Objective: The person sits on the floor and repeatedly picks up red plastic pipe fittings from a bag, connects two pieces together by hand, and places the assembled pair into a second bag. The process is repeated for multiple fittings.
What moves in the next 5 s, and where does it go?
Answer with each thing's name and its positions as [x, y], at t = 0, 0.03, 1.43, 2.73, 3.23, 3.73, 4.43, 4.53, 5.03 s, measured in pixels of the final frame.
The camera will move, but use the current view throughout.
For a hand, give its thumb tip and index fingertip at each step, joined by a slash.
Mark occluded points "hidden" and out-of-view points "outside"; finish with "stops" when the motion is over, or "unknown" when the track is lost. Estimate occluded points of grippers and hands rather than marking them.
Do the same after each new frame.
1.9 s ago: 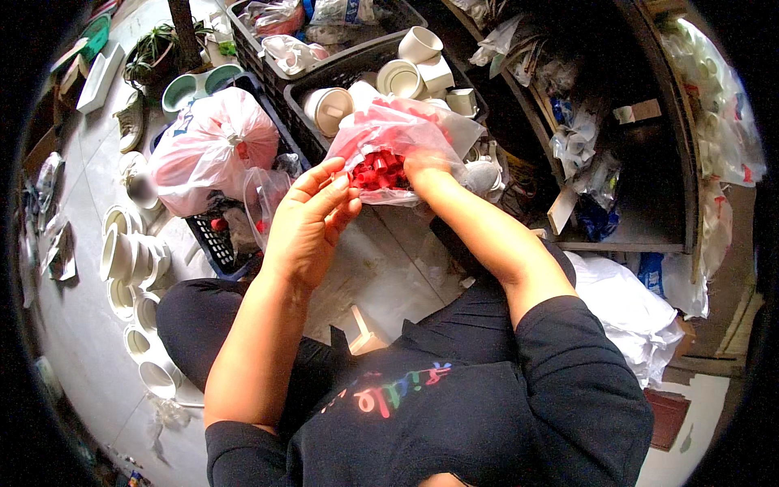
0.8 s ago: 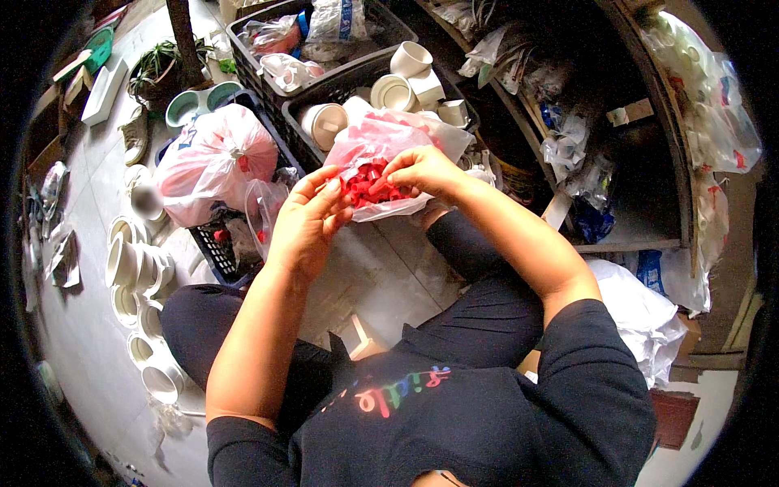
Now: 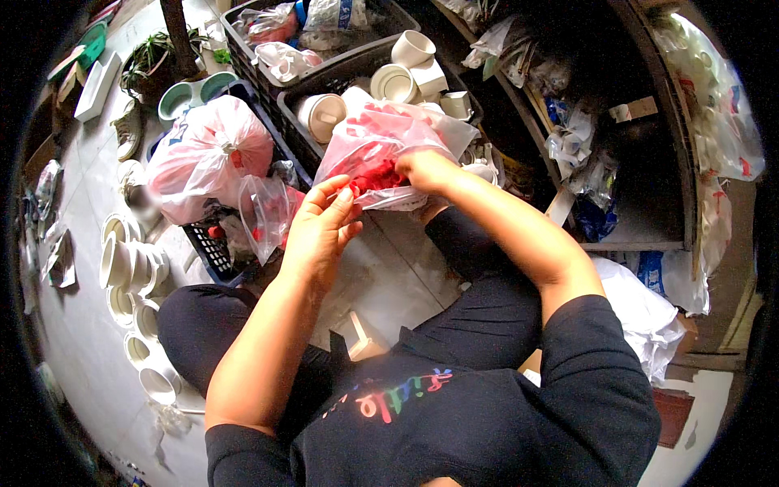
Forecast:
red pipe coupling: hidden hidden [419, 187] [416, 207] [408, 209] [416, 209] [406, 212] [415, 212] [403, 213]
red threaded cap: [354, 190] [353, 190] [377, 193] [391, 205] stops
left hand: [348, 189]/[348, 180] [351, 190]/[350, 180] [373, 200]/[371, 174] [390, 217]/[390, 189] [390, 215]/[391, 190] [386, 210]/[386, 192] [388, 214]/[388, 197] stops
right hand: [405, 181]/[400, 178] [410, 192]/[403, 189] [438, 184]/[420, 173] [423, 221]/[427, 189] [418, 223]/[421, 181] [417, 220]/[422, 177] [416, 217]/[416, 184] [419, 209]/[417, 182] [416, 218]/[416, 185]

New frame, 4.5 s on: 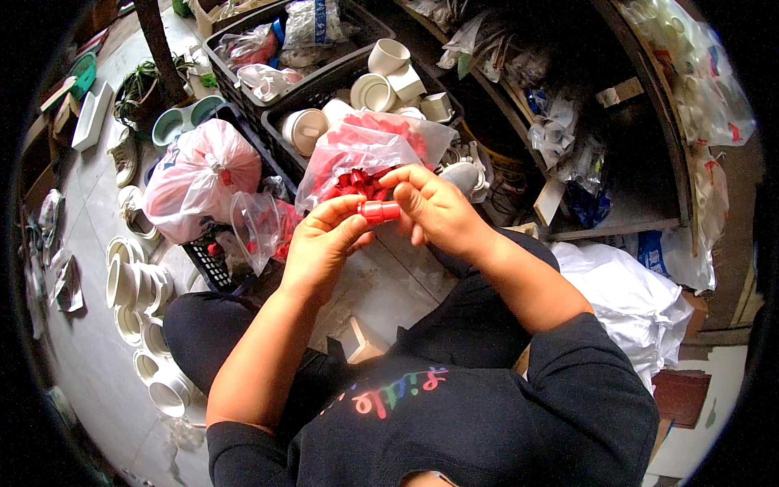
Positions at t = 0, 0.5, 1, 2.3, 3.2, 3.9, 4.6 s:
large plastic bag of red fittings: [370, 155] [370, 155] [370, 155] [376, 158] [382, 140] [392, 128] [383, 128]
left hand: [362, 216]/[361, 201] [360, 213]/[362, 202] [361, 212]/[363, 201] [361, 196]/[357, 196] [427, 160]/[426, 156] [410, 118]/[418, 111] [420, 134]/[422, 123]
right hand: [389, 209]/[387, 183] [386, 217]/[386, 186] [384, 221]/[388, 180] [427, 217]/[409, 194] [452, 172]/[450, 167] [458, 139]/[454, 132] [435, 168]/[432, 156]

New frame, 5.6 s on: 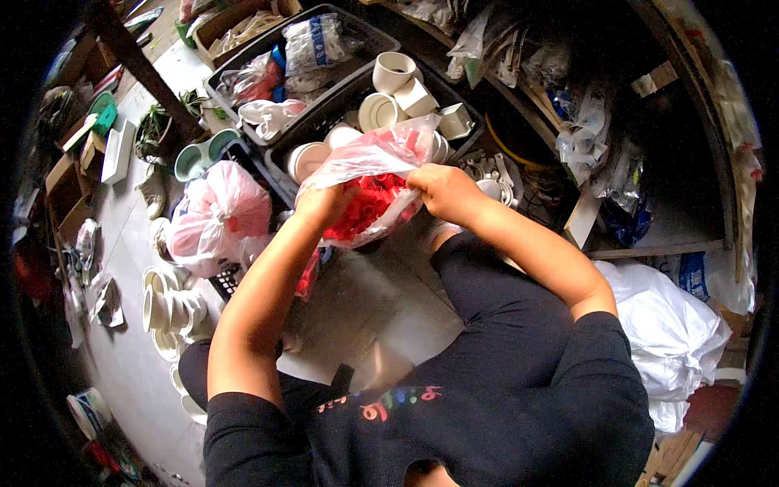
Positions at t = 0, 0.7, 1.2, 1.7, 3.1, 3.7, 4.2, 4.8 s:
large plastic bag of red fittings: [369, 183] [343, 200] [335, 200] [330, 192] [332, 200] stops
small clear bag of red caps: [304, 268] [268, 293] [279, 271] [295, 260] [280, 259] stops
red pipe coupling: hidden hidden hidden hidden [305, 203] [260, 280] [296, 266] [293, 294]
red threaded cap: hidden hidden hidden hidden [225, 291] [212, 319] [264, 290] [284, 292]
red threaded cap: hidden hidden hidden hidden [233, 304] [228, 356] [245, 330] [266, 301]
left hand: [352, 182]/[355, 161] [272, 231]/[276, 224] [269, 276]/[277, 268] [304, 247]/[305, 243] [216, 276]/[228, 269] [207, 324]/[216, 308] [261, 296]/[267, 279] [281, 303]/[288, 275]
right hand: [422, 190]/[416, 184] [394, 211]/[375, 191] [366, 266]/[357, 244] [351, 271]/[349, 256] [309, 213]/[309, 197] [264, 317]/[250, 262] [303, 280]/[293, 247] [308, 303]/[292, 287]

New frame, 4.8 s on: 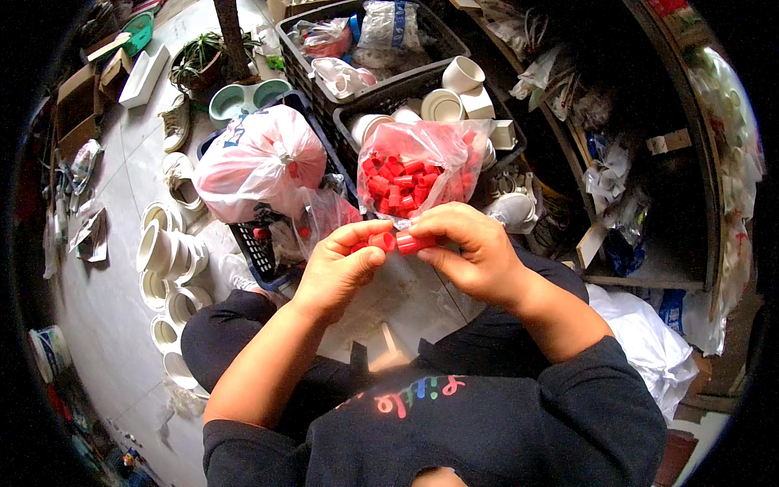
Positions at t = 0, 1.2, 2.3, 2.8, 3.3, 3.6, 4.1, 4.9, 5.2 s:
red pipe coupling: [416, 241] [414, 248] [405, 259] [413, 260] [410, 259] [406, 259] [410, 259] stops
red threaded cap: [383, 242] [381, 248] [390, 260] stops
red threaded cap: [359, 248] [364, 251] [366, 264] stops
left hand: [384, 252]/[387, 226] [401, 268]/[388, 229] [405, 284]/[389, 245] stops
right hand: [427, 253]/[421, 233] [422, 239]/[413, 227] [414, 255]/[406, 235] [416, 246]/[401, 239] [412, 249]/[403, 235] [408, 249]/[402, 235] [416, 252]/[405, 234] [409, 257]/[399, 236] [413, 250]/[400, 233]

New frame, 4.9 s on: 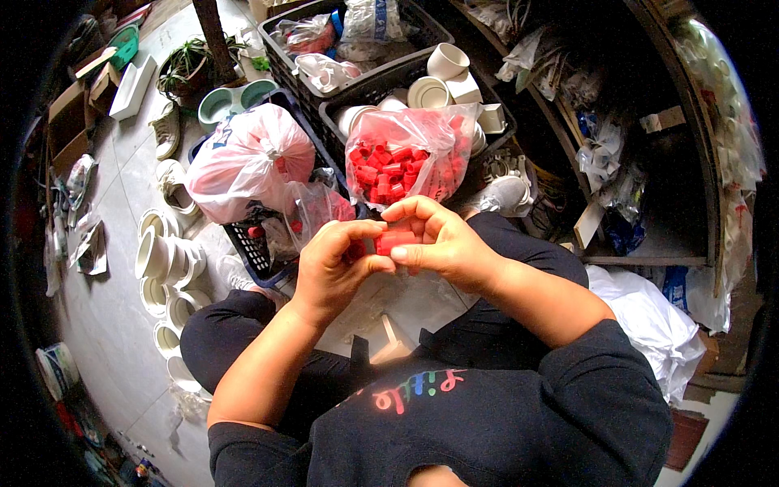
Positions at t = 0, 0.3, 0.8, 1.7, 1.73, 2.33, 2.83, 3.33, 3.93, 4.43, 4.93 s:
red pipe coupling: hidden hidden hidden hidden hidden hidden hidden [357, 169] [376, 163] [412, 267] [421, 258]
red threaded cap: [353, 251] [354, 251] [349, 245] [313, 223] [312, 223] [296, 188] [299, 189] [303, 188] [326, 194] [390, 271] [385, 262]
left hand: [391, 267]/[374, 230] [392, 267]/[375, 230] [381, 254]/[370, 228] [294, 201]/[305, 193] [295, 199]/[304, 192] [274, 181]/[290, 171] [277, 181]/[294, 174] [279, 180]/[294, 181] [327, 199]/[324, 182] [419, 286]/[411, 258] [417, 272]/[405, 246]
right hand: [394, 240]/[384, 220] [398, 232]/[385, 217] [395, 252]/[391, 229] [409, 154]/[411, 156] [407, 152]/[410, 155] [376, 165]/[378, 157] [361, 172]/[356, 164] [361, 177]/[356, 165] [380, 159]/[379, 159] [415, 260]/[395, 258] [426, 273]/[396, 241]

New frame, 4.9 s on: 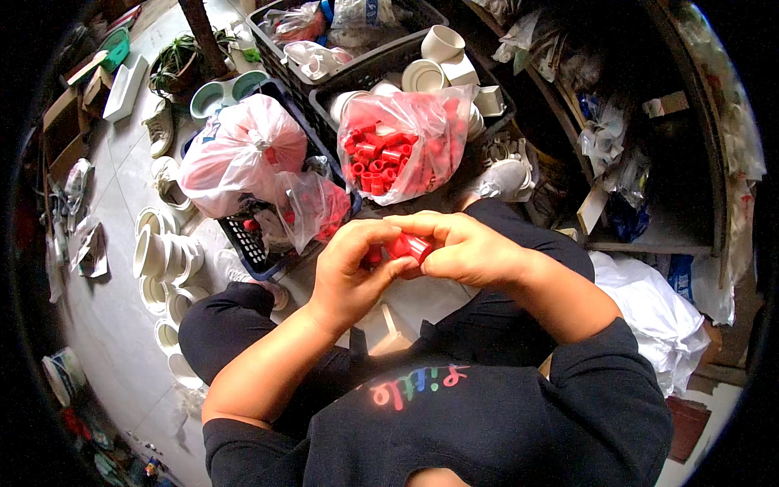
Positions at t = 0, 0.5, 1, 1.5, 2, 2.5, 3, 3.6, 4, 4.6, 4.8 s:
red pipe coupling: [413, 248] [413, 225] [412, 224] [410, 227] [407, 227] [407, 229] [407, 226] [406, 225] [410, 230] [409, 236] [400, 240]
red threaded cap: [375, 253] [379, 235] [385, 231] [383, 230] [380, 229] [381, 231] [381, 230] [381, 237] [386, 240] stops
left hand: [409, 263]/[395, 235] [385, 255]/[378, 219] [386, 248]/[380, 216] [387, 245]/[386, 218] [387, 245]/[382, 210] [385, 248]/[381, 211] [388, 245]/[383, 206] [378, 237]/[385, 224] [379, 238]/[368, 218] [380, 241]/[363, 229] [379, 240]/[361, 231]
right hand: [418, 263]/[387, 230] [415, 243]/[401, 219] [421, 235]/[410, 206] [418, 240]/[417, 217] [411, 235]/[407, 219] [417, 208]/[404, 240] [399, 240]/[398, 206] [410, 235]/[409, 216] [407, 250]/[405, 205] [405, 252]/[406, 205] [413, 244]/[409, 213]

